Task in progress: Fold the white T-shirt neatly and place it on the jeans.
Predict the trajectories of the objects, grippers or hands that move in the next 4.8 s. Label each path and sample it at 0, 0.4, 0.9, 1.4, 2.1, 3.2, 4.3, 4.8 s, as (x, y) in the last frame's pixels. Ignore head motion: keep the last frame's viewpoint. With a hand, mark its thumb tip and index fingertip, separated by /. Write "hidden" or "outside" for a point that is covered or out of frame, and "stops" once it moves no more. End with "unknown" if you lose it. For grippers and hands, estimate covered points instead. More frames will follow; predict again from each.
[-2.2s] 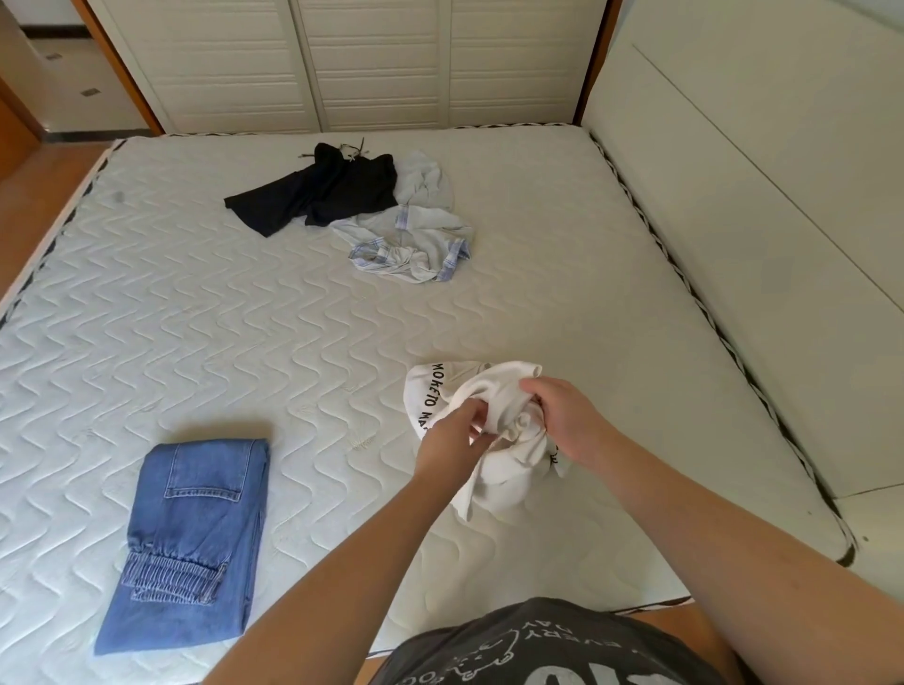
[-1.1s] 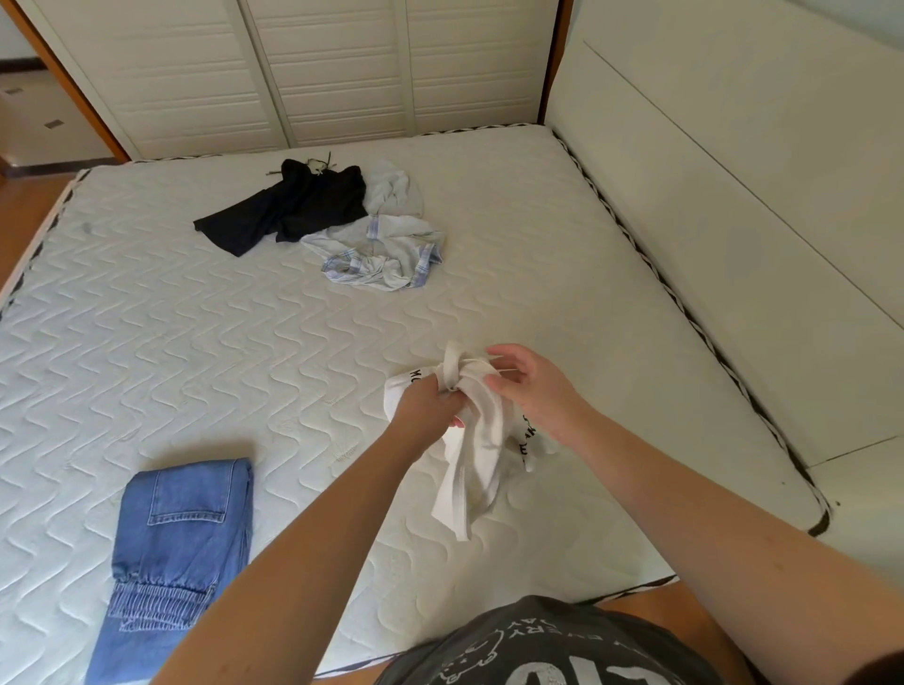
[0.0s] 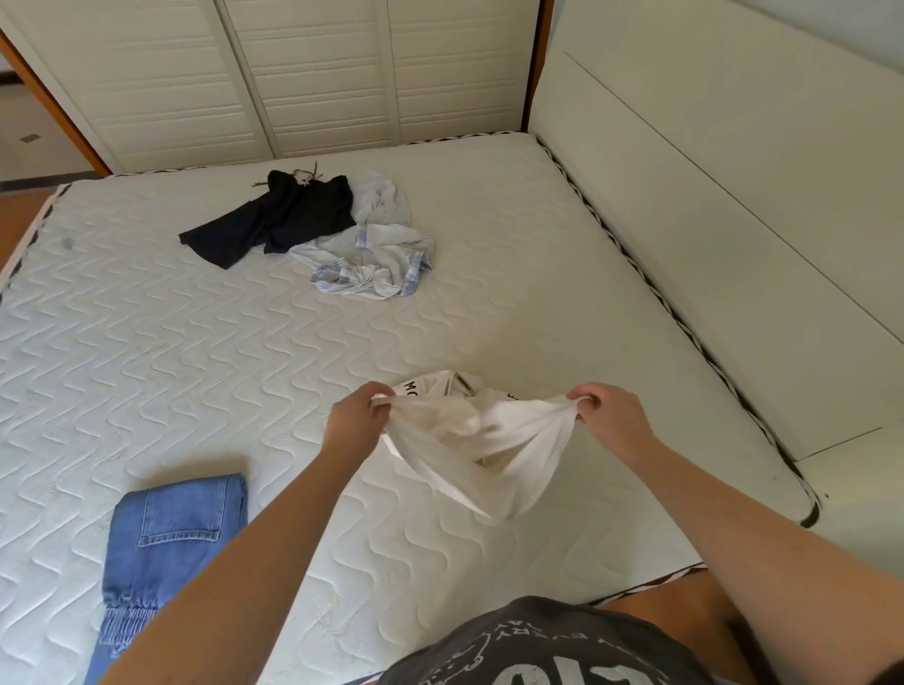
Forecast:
white T-shirt with black lettering: (477, 441) (469, 456) (483, 476) (479, 362) (464, 125) (489, 432) (504, 453) (510, 443)
left hand: (379, 408)/(392, 397) (353, 453)/(356, 454) (348, 541)/(341, 537) (343, 306)/(345, 306) (273, 92)/(277, 89) (390, 601)/(379, 612) (485, 472)/(482, 462) (532, 375)/(528, 356)
right hand: (588, 404)/(568, 401) (613, 446)/(623, 442) (644, 510)/(655, 514) (583, 246)/(580, 252) (669, 63)/(666, 68) (656, 528)/(669, 534) (615, 451)/(624, 444) (591, 371)/(601, 369)

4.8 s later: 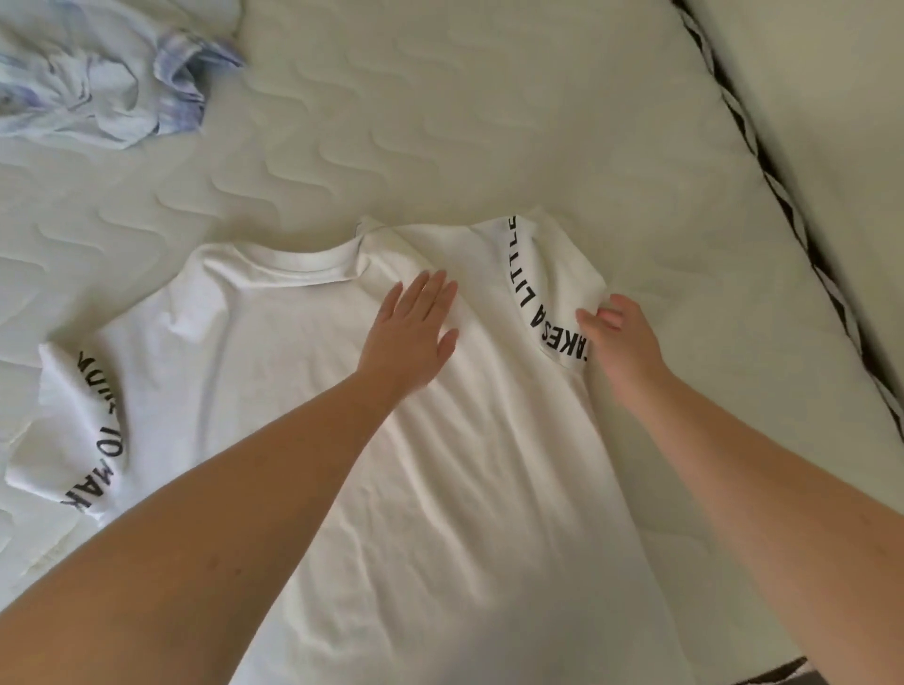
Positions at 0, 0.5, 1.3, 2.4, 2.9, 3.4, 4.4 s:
white T-shirt with black lettering: (395, 487) (401, 452) (379, 455) (394, 455) (393, 446) (395, 460) (390, 464)
left hand: (451, 326)/(446, 280) (458, 315)/(454, 270) (457, 324)/(461, 277) (456, 323)/(460, 276) (455, 325)/(460, 276) (457, 324)/(461, 277) (453, 282)/(462, 266)
right hand: (577, 312)/(599, 300) (608, 309)/(621, 326) (480, 241)/(491, 237) (393, 224)/(388, 224) (373, 200)/(382, 215) (373, 169)/(373, 178) (580, 296)/(607, 279)

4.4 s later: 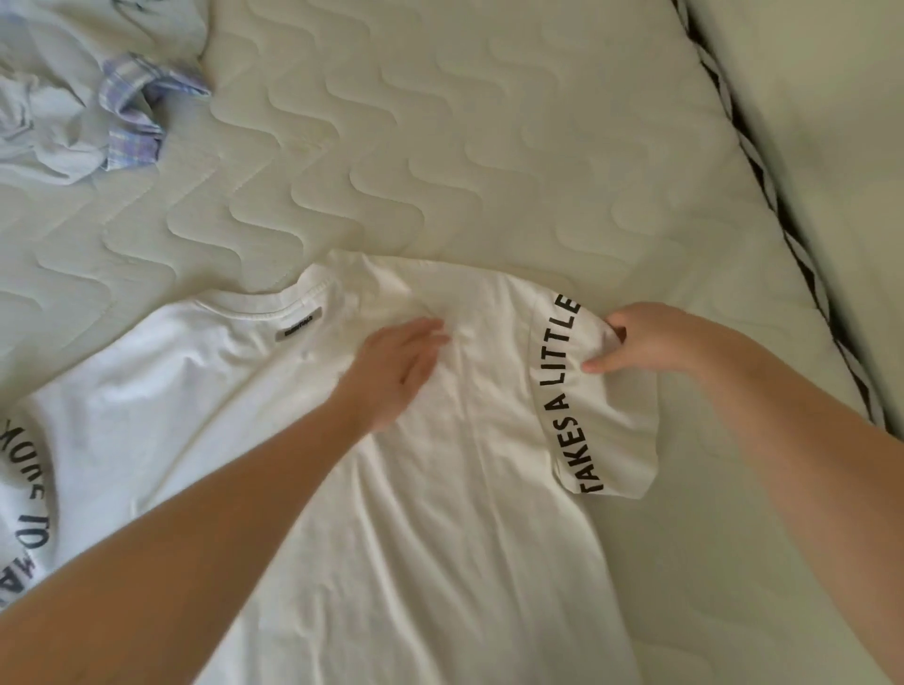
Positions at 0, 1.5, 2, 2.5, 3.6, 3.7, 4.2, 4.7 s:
white T-shirt with black lettering: (360, 544) (404, 544) (354, 543) (354, 543) (372, 501) (363, 511) (365, 511) (377, 502)
left hand: (435, 351)/(447, 328) (567, 304)/(559, 288) (379, 335)/(398, 305) (62, 408)/(24, 372) outside outside outside outside
right hand: (576, 371)/(607, 353) (623, 477)/(649, 480) (498, 448)/(498, 417) (222, 371)/(212, 327) (47, 407)/(22, 378) (38, 403)/(45, 385) (50, 380)/(56, 377) outside

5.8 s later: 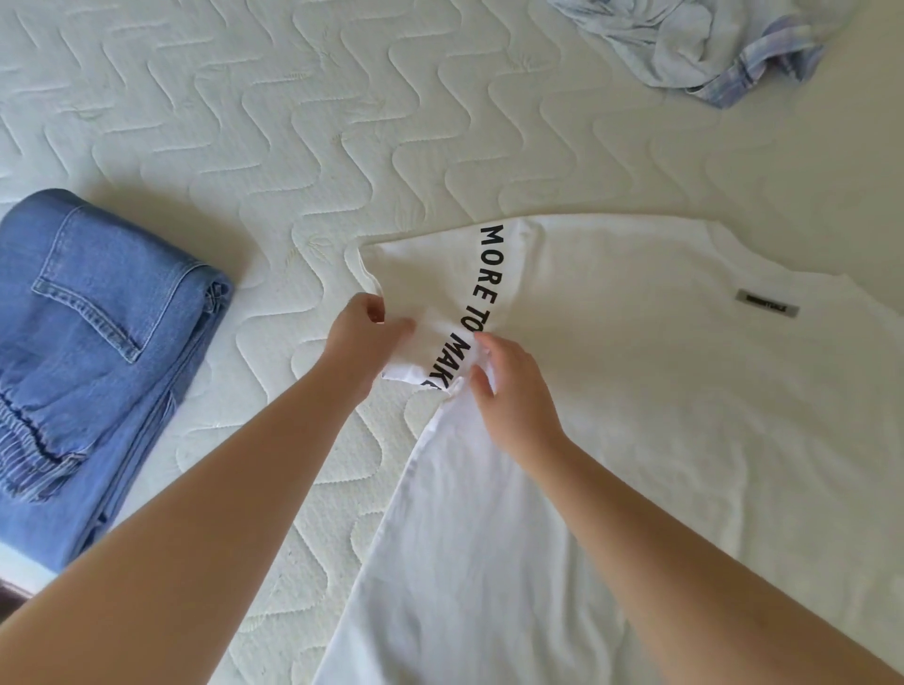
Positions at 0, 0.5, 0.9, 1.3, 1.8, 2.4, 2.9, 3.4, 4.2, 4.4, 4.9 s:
white T-shirt with black lettering: (664, 494) (651, 516) (674, 517) (691, 527) (664, 521) (678, 515) (680, 526) (679, 525) (696, 507) (703, 505) (727, 508)
left hand: (410, 319)/(394, 309) (439, 291)/(444, 281) (599, 288)/(645, 231) (700, 384)/(727, 362) (583, 251)/(598, 255) (604, 219)/(589, 218) (611, 230)/(609, 216) (616, 227)/(598, 221) (497, 446)/(484, 473) (496, 565)/(458, 561) outside/(511, 676)
right hand: (476, 368)/(475, 335) (596, 296)/(574, 294) (662, 282)/(609, 280) (757, 313)/(656, 324) (664, 354)/(645, 353) (714, 364)/(705, 365) (703, 395)/(699, 380) (720, 411)/(714, 422) (534, 499)/(519, 508) (517, 492)/(517, 503) (579, 537)/(570, 547)

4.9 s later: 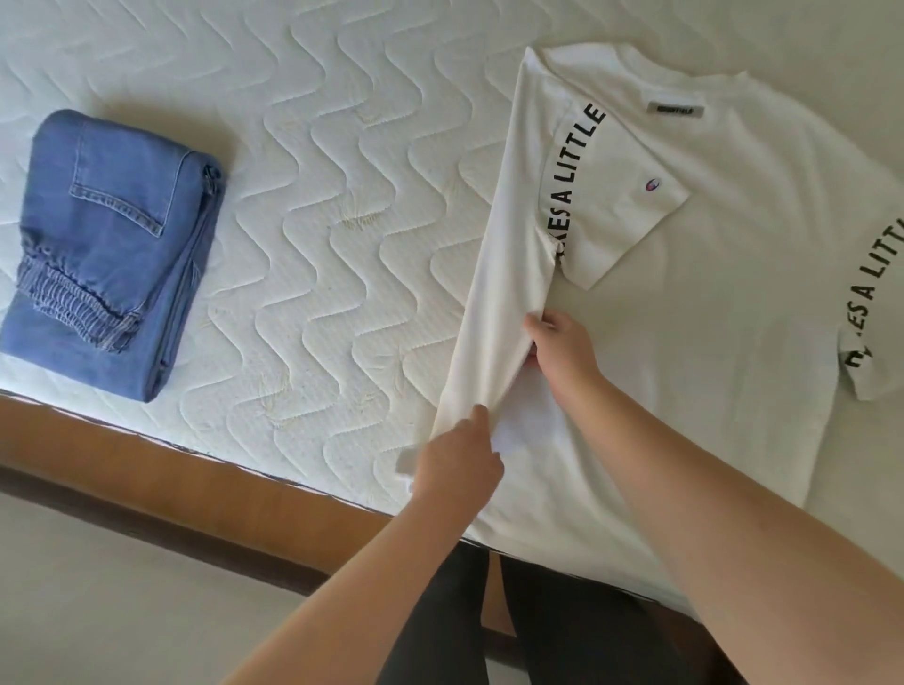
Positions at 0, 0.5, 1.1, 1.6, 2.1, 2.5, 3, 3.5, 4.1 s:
left hand: (493, 443)/(480, 418) (441, 445)/(437, 430) (444, 508)/(447, 483) (430, 521)/(428, 511) (410, 526)/(409, 527) (415, 517)/(419, 489) (425, 485)/(420, 472) (440, 390)/(440, 388) (482, 266)/(473, 264)
right hand: (525, 318)/(519, 329) (489, 432)/(496, 420) (475, 464)/(482, 451) (487, 489)/(491, 484) (492, 495)/(499, 530) (485, 484)/(509, 509) (519, 421)/(530, 427) (520, 374)/(539, 383) (557, 268)/(565, 282)

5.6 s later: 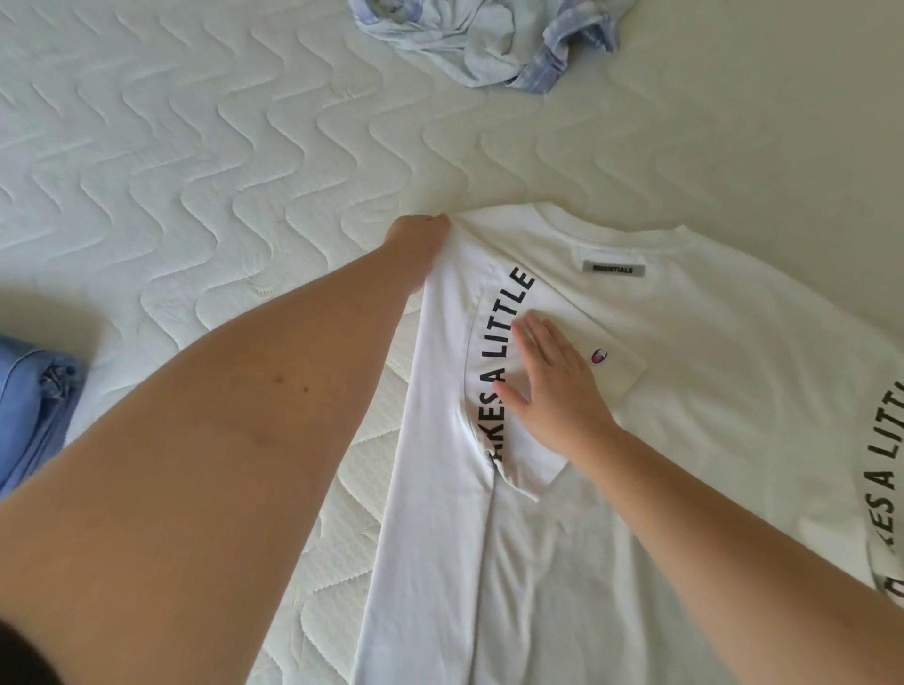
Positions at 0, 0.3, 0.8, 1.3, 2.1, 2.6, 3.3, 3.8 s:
white T-shirt with black lettering: (600, 501) (609, 508) (609, 508) (593, 489) (574, 474) (574, 484) (555, 484) (552, 486)
left hand: (439, 222)/(447, 239) (463, 210)/(452, 195) (742, 361)/(754, 304) (745, 361)/(757, 292) (770, 326)/(710, 331) (699, 329)/(713, 328) (751, 293)/(711, 275) (746, 284)/(721, 286)
right hand: (497, 375)/(517, 316) (577, 359)/(595, 310) (832, 400)/(852, 361) outside (721, 397)/(708, 365) (729, 446)/(741, 458) (741, 470)/(774, 442) (741, 359)/(755, 383)

